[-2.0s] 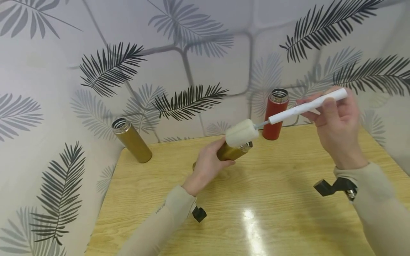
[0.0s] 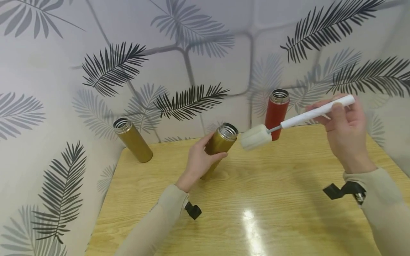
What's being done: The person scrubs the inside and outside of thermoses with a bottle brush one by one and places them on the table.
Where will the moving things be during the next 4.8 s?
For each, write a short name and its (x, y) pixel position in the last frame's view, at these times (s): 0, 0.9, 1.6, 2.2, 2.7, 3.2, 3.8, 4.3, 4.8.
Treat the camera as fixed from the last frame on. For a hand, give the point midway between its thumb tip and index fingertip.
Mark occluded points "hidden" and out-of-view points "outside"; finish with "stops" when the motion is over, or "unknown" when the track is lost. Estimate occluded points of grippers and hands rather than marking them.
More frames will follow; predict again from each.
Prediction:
gold thermos: (217, 147) (223, 153) (224, 152) (224, 152) (221, 150) (212, 140) (216, 143) (223, 150) (226, 154)
white sponge bottle brush: (297, 120) (282, 114) (267, 126) (265, 131) (260, 148) (259, 165) (260, 159) (263, 138) (263, 131)
left hand: (221, 141) (219, 136) (217, 132) (217, 132) (212, 131) (206, 126) (209, 129) (216, 134) (221, 137)
right hand: (322, 105) (312, 115) (286, 134) (277, 141) (273, 153) (272, 164) (273, 159) (275, 144) (275, 140)

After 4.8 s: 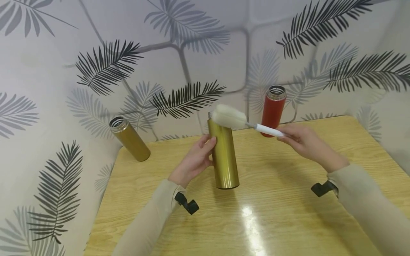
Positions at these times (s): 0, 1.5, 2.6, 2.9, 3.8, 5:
gold thermos: (224, 151) (217, 142) (218, 145) (212, 138) (216, 140) (222, 149)
white sponge bottle brush: (260, 128) (260, 147) (259, 148) (257, 158) (259, 149) (260, 136)
left hand: (218, 135) (210, 130) (212, 135) (206, 130) (209, 132) (217, 138)
right hand: (272, 138) (272, 150) (270, 153) (269, 160) (271, 150) (271, 144)

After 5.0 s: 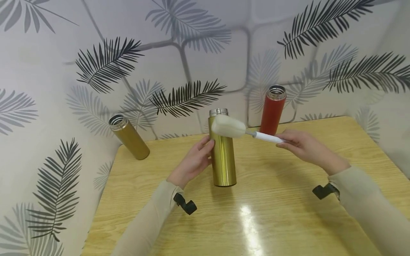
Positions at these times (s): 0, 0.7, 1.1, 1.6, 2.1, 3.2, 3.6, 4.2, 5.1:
gold thermos: (222, 149) (211, 135) (209, 134) (218, 141) (221, 147) (209, 135) (208, 134) (218, 142) (219, 143)
white sponge bottle brush: (260, 136) (257, 157) (260, 158) (261, 144) (264, 129) (256, 161) (257, 158) (261, 138) (259, 141)
left hand: (217, 137) (206, 128) (204, 128) (212, 133) (221, 138) (207, 129) (206, 128) (211, 135) (215, 134)
right hand: (271, 144) (269, 159) (271, 159) (273, 148) (276, 137) (268, 162) (269, 159) (273, 144) (271, 148)

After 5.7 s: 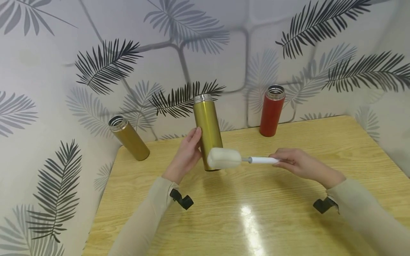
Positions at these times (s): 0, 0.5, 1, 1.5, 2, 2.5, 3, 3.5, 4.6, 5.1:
gold thermos: (208, 132) (211, 134) (218, 142) (220, 147) (218, 143) (208, 134) (199, 128) (203, 127) (211, 129) (208, 128)
white sponge bottle brush: (256, 160) (258, 153) (260, 139) (264, 129) (261, 140) (259, 157) (263, 167) (258, 152) (253, 151) (252, 151)
left hand: (205, 128) (206, 129) (212, 136) (218, 142) (214, 138) (205, 132) (197, 127) (204, 128) (211, 131) (210, 131)
right hand: (267, 161) (271, 154) (274, 144) (277, 137) (274, 146) (271, 159) (276, 164) (272, 154) (267, 151) (266, 152)

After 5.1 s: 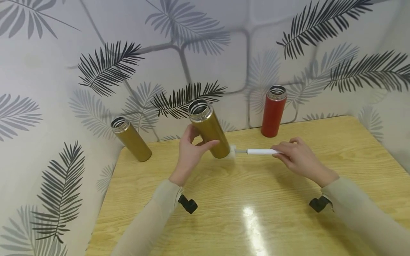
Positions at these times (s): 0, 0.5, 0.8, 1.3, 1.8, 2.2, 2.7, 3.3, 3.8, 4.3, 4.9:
gold thermos: (209, 129) (196, 130) (174, 128) (157, 134) (155, 137) stops
white sponge bottle brush: (254, 151) (251, 158) (258, 153) (261, 155) (261, 154) (262, 153) (262, 152) (278, 144) (297, 147) (313, 146) (321, 145)
left hand: (211, 131) (198, 132) (178, 129) (163, 133) (161, 136) (160, 136) (158, 137) (176, 146) (206, 151) (229, 143) (247, 122)
right hand: (268, 152) (266, 155) (272, 152) (279, 155) (279, 155) (279, 154) (280, 153) (297, 144) (314, 139) (325, 134) (332, 132)

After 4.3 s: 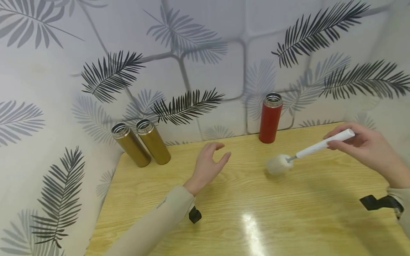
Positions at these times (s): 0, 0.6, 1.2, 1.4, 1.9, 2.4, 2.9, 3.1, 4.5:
white sponge bottle brush: (309, 151) (316, 150) (318, 149) (319, 149) (320, 151) (322, 152) (322, 153) (320, 153) (298, 148)
red thermos: (270, 118) (270, 118) (270, 118) (270, 118) (270, 119) (270, 118) (267, 122) (262, 125) (228, 166)
left hand: (227, 148) (245, 128) (258, 116) (261, 114) (267, 112) (267, 110) (267, 114) (262, 116) (229, 155)
right hand: (320, 140) (327, 137) (328, 136) (330, 136) (330, 137) (332, 138) (333, 139) (331, 138) (308, 134)

